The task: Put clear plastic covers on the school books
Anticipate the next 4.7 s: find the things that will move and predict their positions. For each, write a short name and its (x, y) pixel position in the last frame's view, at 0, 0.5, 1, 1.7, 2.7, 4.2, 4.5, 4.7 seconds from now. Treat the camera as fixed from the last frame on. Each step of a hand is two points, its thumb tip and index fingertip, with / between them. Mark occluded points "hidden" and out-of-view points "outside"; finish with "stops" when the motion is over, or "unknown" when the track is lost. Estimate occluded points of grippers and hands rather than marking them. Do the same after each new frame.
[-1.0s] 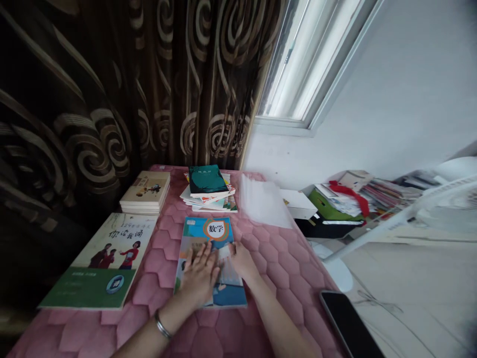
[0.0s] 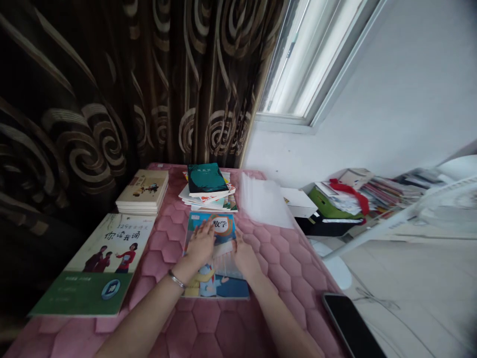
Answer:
left hand: (209, 237)/(213, 227) (203, 226)/(200, 214) (201, 229)/(202, 217) (198, 274)/(205, 254) (179, 298)/(186, 276) (178, 299)/(187, 291) (196, 303)/(206, 298) (200, 299)/(210, 297)
right hand: (235, 241)/(234, 232) (226, 237)/(225, 230) (220, 227)/(225, 217) (224, 265)/(222, 248) (247, 299)/(240, 289) (245, 300)/(238, 296) (219, 306)/(216, 297) (205, 303)/(204, 294)

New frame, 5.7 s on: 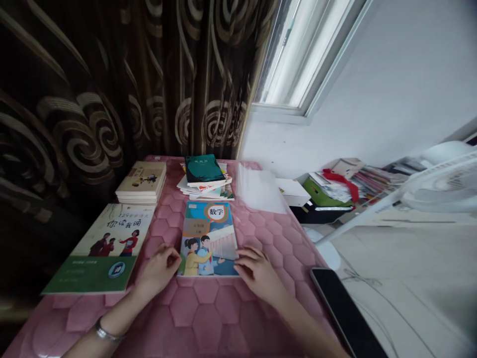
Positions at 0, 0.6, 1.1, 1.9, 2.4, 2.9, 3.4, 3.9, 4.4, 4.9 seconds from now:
blue math textbook in clear plastic cover: (208, 236) (205, 239) (207, 231) (212, 223) stops
left hand: (178, 258)/(180, 261) (172, 251)/(176, 246) unknown
right hand: (236, 266)/(233, 267) (213, 211)/(214, 206) (239, 232)/(245, 241) (244, 227)/(246, 234) (247, 230)/(251, 240) (249, 233)/(255, 244) (230, 242)/(229, 239) (226, 245)/(226, 244) (248, 244)/(242, 244) (230, 249)/(228, 242)

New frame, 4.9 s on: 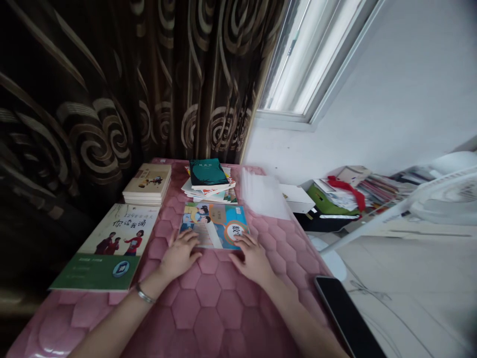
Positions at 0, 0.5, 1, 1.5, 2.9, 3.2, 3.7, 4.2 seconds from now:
blue math textbook in clear plastic cover: (214, 225) (215, 225) (215, 225) (215, 225) (213, 235) stops
left hand: (196, 251)/(200, 246) (194, 247)/(202, 246) (179, 247)/(188, 229) (196, 252)/(206, 241) (187, 231)/(194, 231) (187, 233)/(195, 231) (190, 250)/(198, 247) (209, 274)/(213, 267)
right hand: (233, 253)/(231, 246) (228, 248)/(227, 244) (253, 249)/(247, 246) (253, 243)/(246, 245) (234, 232)/(230, 220) (235, 232)/(232, 222) (238, 242)/(233, 234) (217, 277)/(215, 262)

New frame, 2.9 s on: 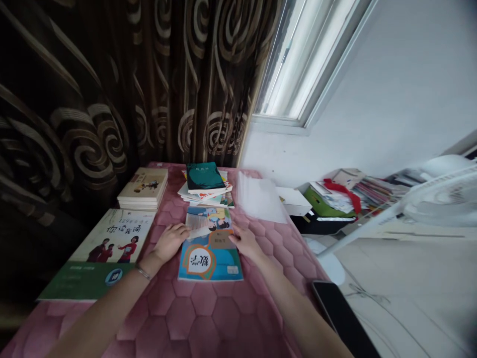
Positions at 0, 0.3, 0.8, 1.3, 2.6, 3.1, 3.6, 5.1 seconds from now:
left hand: (183, 236)/(190, 236) (183, 238)/(192, 236) (186, 255)/(194, 252) (205, 281)/(209, 273) (194, 287)/(199, 274) (195, 280)/(203, 275) (179, 279)/(188, 276) (176, 232)/(184, 232)
right hand: (231, 236)/(227, 224) (231, 236)/(228, 226) (235, 246)/(230, 238) (213, 284)/(211, 268) (225, 282)/(223, 274) (216, 279)/(213, 273) (241, 280)/(229, 271) (243, 230)/(242, 233)

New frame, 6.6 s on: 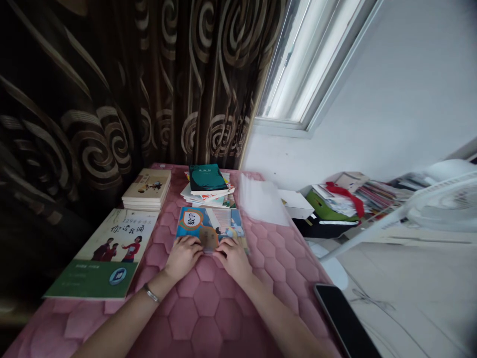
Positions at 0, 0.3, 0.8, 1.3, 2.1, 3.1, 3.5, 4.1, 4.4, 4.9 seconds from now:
blue math textbook in clear plastic cover: (210, 229) (210, 229) (210, 229) (210, 230) (211, 230) (211, 246) (203, 261) (214, 250) (214, 248) (217, 239)
left hand: (200, 252)/(203, 251) (181, 250)/(188, 250) (170, 251)/(188, 249) (205, 251)/(207, 249) (169, 250)/(188, 249) (212, 274)/(220, 270) (164, 264)/(179, 261) (191, 241)/(195, 237) (191, 236)/(189, 224) (195, 223)/(198, 226)
right hand: (216, 252)/(216, 253) (241, 251)/(239, 255) (251, 253)/(241, 254) (209, 254)/(213, 250) (248, 252)/(236, 252) (262, 241)/(258, 238) (231, 256)/(230, 262) (239, 248)/(237, 249) (238, 239)/(234, 245) unknown

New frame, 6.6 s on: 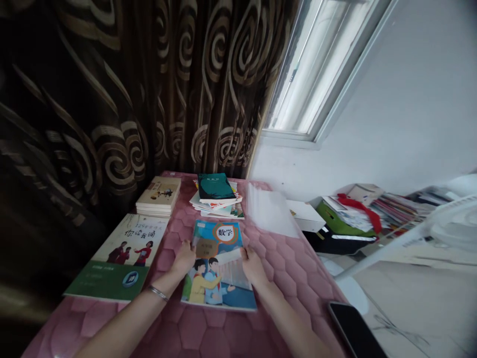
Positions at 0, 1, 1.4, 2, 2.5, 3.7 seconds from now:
blue math textbook in clear plastic cover: (218, 261) (127, 256) (129, 256) (128, 256) (129, 255) (122, 256)
left hand: (192, 244)/(195, 244) (106, 245)/(111, 245) (106, 243)/(108, 248) (104, 244)/(109, 250) (93, 255)/(101, 257) (71, 294)/(73, 284)
right hand: (242, 247)/(237, 251) (158, 243)/(158, 243) (151, 253)/(154, 250) (150, 262)/(154, 252) (150, 262)/(154, 253) (124, 309)/(134, 276)

